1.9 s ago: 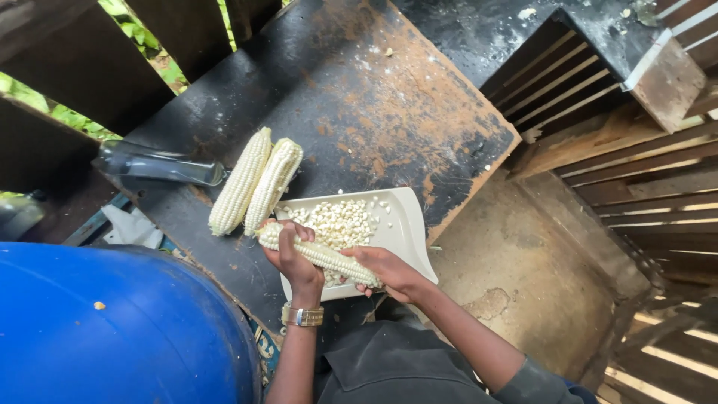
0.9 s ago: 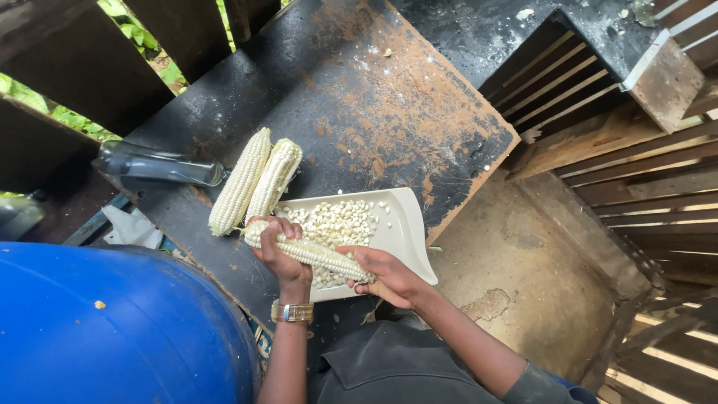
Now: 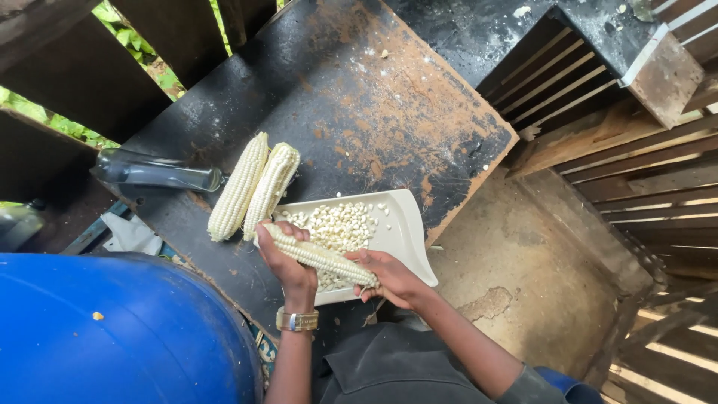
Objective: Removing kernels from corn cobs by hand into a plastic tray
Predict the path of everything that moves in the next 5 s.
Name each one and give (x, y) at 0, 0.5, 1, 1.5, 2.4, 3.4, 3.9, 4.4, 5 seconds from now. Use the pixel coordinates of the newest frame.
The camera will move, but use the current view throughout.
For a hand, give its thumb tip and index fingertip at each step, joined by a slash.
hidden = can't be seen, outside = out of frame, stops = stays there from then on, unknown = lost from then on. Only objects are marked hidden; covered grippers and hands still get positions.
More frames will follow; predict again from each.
slender, mostly shelled corn cob: (317, 257) (349, 271) (365, 286) (362, 275) (359, 288) (355, 300) (352, 286) (350, 275) (383, 295)
left hand: (267, 228)/(272, 223) (285, 240)/(304, 233) (305, 236)/(316, 239) (298, 244)/(312, 236) (338, 246)/(318, 248) (320, 255)/(311, 248) unknown
right hand: (358, 248)/(342, 256) (327, 249)/(327, 246) (330, 240)/(328, 262) (348, 249)/(335, 251) (339, 286)/(339, 257) (401, 288)/(351, 278) unknown

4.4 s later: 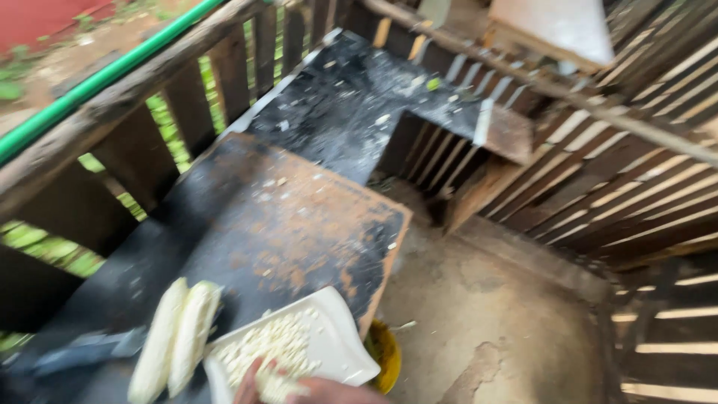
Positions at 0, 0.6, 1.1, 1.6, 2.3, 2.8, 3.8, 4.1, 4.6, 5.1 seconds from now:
slender, mostly shelled corn cob: (289, 393) (313, 402) outside outside outside (310, 401) (311, 400) (308, 399) (283, 399) (264, 391)
left hand: (273, 359)/(275, 344) (247, 376)/(263, 354) (252, 371)/(265, 356) (249, 375)/(267, 361) (248, 366)/(259, 356) (265, 367)/(261, 353) (268, 372)/(267, 362) (275, 370)/(265, 362) (261, 368)/(249, 368) (264, 360)/(257, 359)

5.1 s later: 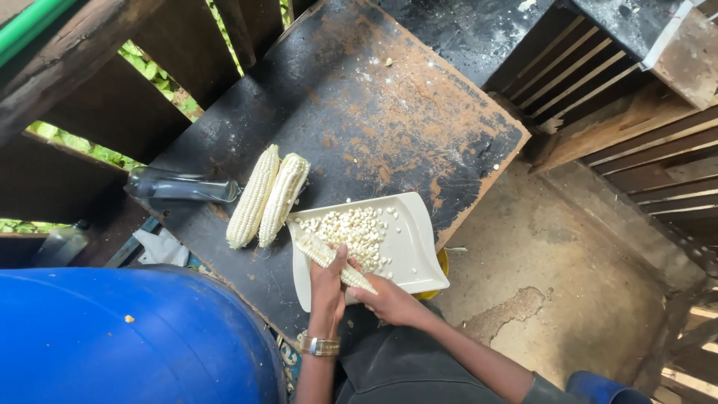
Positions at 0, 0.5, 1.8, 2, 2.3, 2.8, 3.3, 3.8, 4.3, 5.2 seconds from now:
slender, mostly shelled corn cob: (339, 267) (349, 263) (341, 261) (344, 257) (334, 266) (334, 251) (333, 253) (334, 256) (341, 251) (340, 252)
left hand: (344, 240)/(335, 237) (348, 245)/(346, 240) (362, 251)/(352, 244) (361, 249)/(356, 241) (320, 236)/(322, 237) (316, 222)/(318, 227) (315, 224)/(314, 230) (311, 225)/(310, 232) (296, 227)/(314, 220) (297, 230)/(323, 223)
right hand: (353, 279)/(358, 288) (359, 280)/(359, 287) (343, 287)/(354, 266) (352, 277)/(365, 289) (351, 276)/(355, 287) (352, 260)/(347, 265) (361, 261)/(350, 267) (366, 257)/(357, 268) (376, 246)/(361, 255) (360, 276)/(368, 259)

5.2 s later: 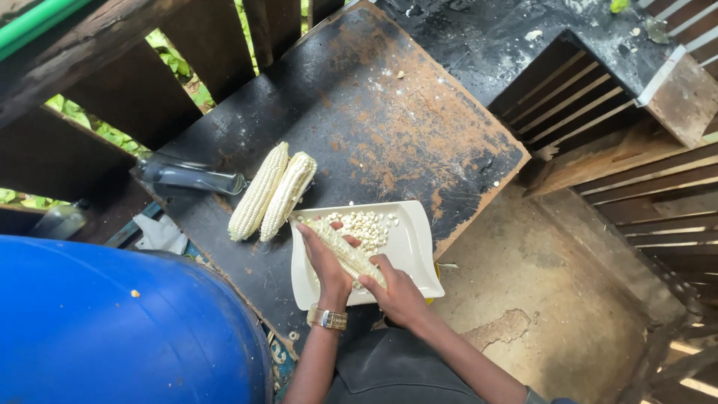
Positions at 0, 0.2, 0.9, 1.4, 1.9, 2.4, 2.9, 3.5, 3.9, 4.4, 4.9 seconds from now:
slender, mostly shelled corn cob: (343, 252) (343, 257) (364, 270) (367, 271) (376, 265) (362, 246) (368, 241) (392, 220) (424, 237) (424, 228) (429, 216)
left hand: (304, 227)/(328, 223) (295, 224)/(329, 228) (327, 213)/(351, 227) (341, 216)/(356, 222) (343, 225)/(353, 222) (360, 220)/(367, 224) (347, 224)/(378, 237) (382, 209)/(391, 220) (393, 233)/(397, 236) (401, 216)/(406, 257) (420, 194)/(426, 227)
right hand: (361, 278)/(369, 263) (363, 287)/(371, 263) (372, 283)/(365, 293) (374, 287)/(373, 300) (381, 280)/(375, 285) (374, 262)/(373, 283) (375, 245)/(372, 274) (393, 227)/(406, 209) (438, 216)/(439, 220) (432, 200)/(438, 209) (444, 177)/(446, 190)

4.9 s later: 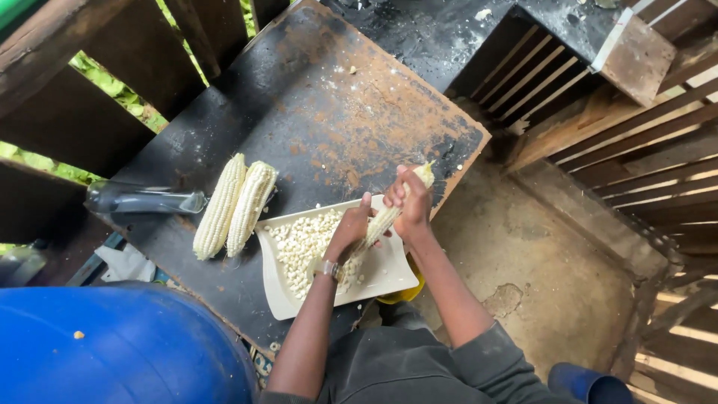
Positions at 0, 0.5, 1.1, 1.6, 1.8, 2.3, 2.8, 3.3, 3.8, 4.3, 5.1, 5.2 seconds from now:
slender, mostly shelled corn cob: (390, 213) (394, 216) (406, 213) (401, 204) (393, 197) (356, 162) stops
thick white corn cob with missing rows: (251, 208) (251, 208) (251, 208) (251, 208) (251, 208) (252, 202) (342, 200) (365, 222) (368, 245) (367, 259) stops
left hand: (375, 193)/(389, 225) (366, 210)/(378, 242) (373, 220)/(373, 220) (325, 233)/(324, 230) (317, 242)/(332, 227) (265, 220)/(236, 204) (352, 217)/(323, 202) (366, 226)/(351, 221) (354, 206)/(339, 197) (333, 214)/(352, 204) (336, 219)/(351, 210) (331, 221)/(351, 211)
right hand: (399, 172)/(404, 185) (408, 175)/(412, 196) (441, 166)/(438, 181) (429, 157)/(430, 163) (430, 159)/(440, 170) (397, 179)/(408, 172) (356, 196)/(348, 188) (375, 213)/(375, 200) (370, 235)/(369, 215) (360, 250)/(366, 224) stops

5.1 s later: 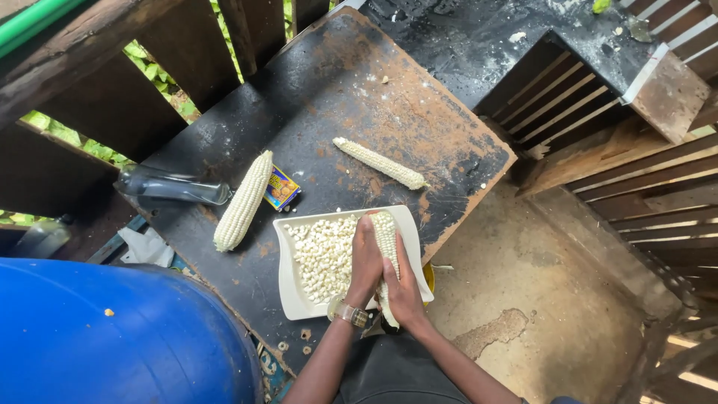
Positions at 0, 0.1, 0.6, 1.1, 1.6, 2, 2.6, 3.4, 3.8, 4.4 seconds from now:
thick white corn cob with missing rows: (388, 264) (387, 265) (381, 268) (389, 264) (387, 268) (390, 272) (396, 271) (396, 276) stops
left hand: (361, 220)/(374, 213) (355, 222)/(374, 215) (352, 225)/(370, 227) (371, 218)/(370, 208) (362, 228)/(366, 216) (371, 234)/(371, 220) (371, 239)/(380, 222) (379, 230)/(384, 215) (380, 232)/(389, 219) (372, 246)/(386, 225)
right hand: (383, 260)/(392, 234) (380, 258)/(390, 231) (376, 262)/(386, 231) (392, 252)/(397, 227) (386, 261)/(396, 234) (389, 264)/(399, 239) (400, 262)/(405, 236) (395, 270)/(400, 243) (400, 269)/(400, 243) (394, 271)/(398, 242)

